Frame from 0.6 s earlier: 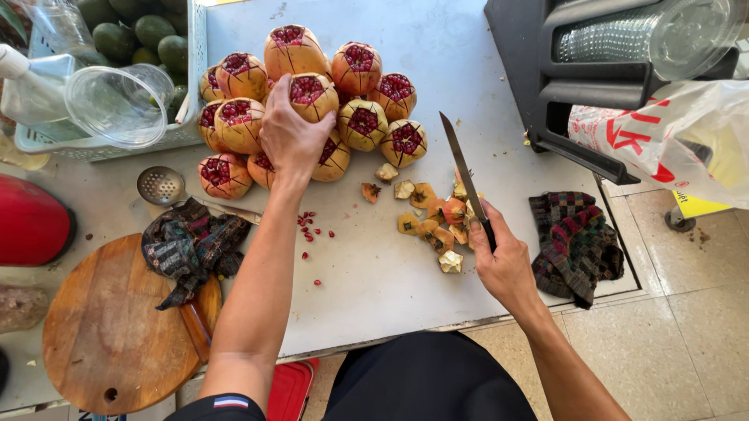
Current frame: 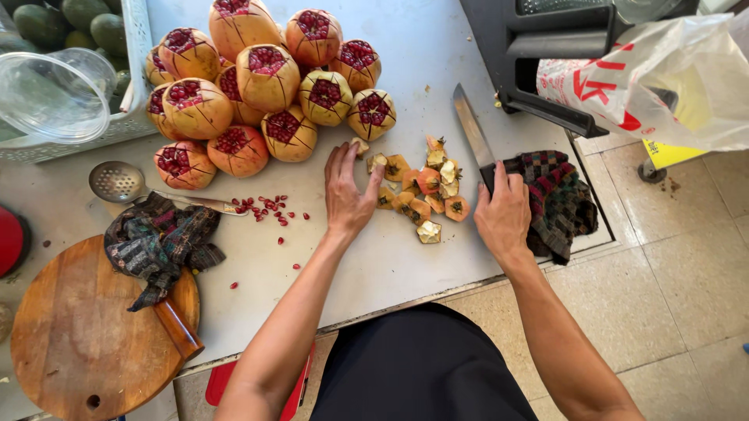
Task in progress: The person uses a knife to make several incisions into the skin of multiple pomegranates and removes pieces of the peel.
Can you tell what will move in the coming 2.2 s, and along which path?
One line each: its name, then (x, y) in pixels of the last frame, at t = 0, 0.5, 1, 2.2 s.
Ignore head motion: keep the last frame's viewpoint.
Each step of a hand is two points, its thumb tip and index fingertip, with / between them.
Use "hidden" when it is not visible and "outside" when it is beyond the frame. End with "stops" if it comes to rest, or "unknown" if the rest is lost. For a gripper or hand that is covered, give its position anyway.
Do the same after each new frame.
pile of pomegranate peel pieces: (424, 191) (418, 190) (420, 187) (405, 177)
left hand: (381, 166)/(356, 141) (405, 166)/(393, 143) (419, 240)/(415, 150) (390, 145)/(404, 139)
right hand: (480, 186)/(499, 163) (401, 243)/(426, 157) (423, 162)/(431, 124) (417, 152)/(423, 134)

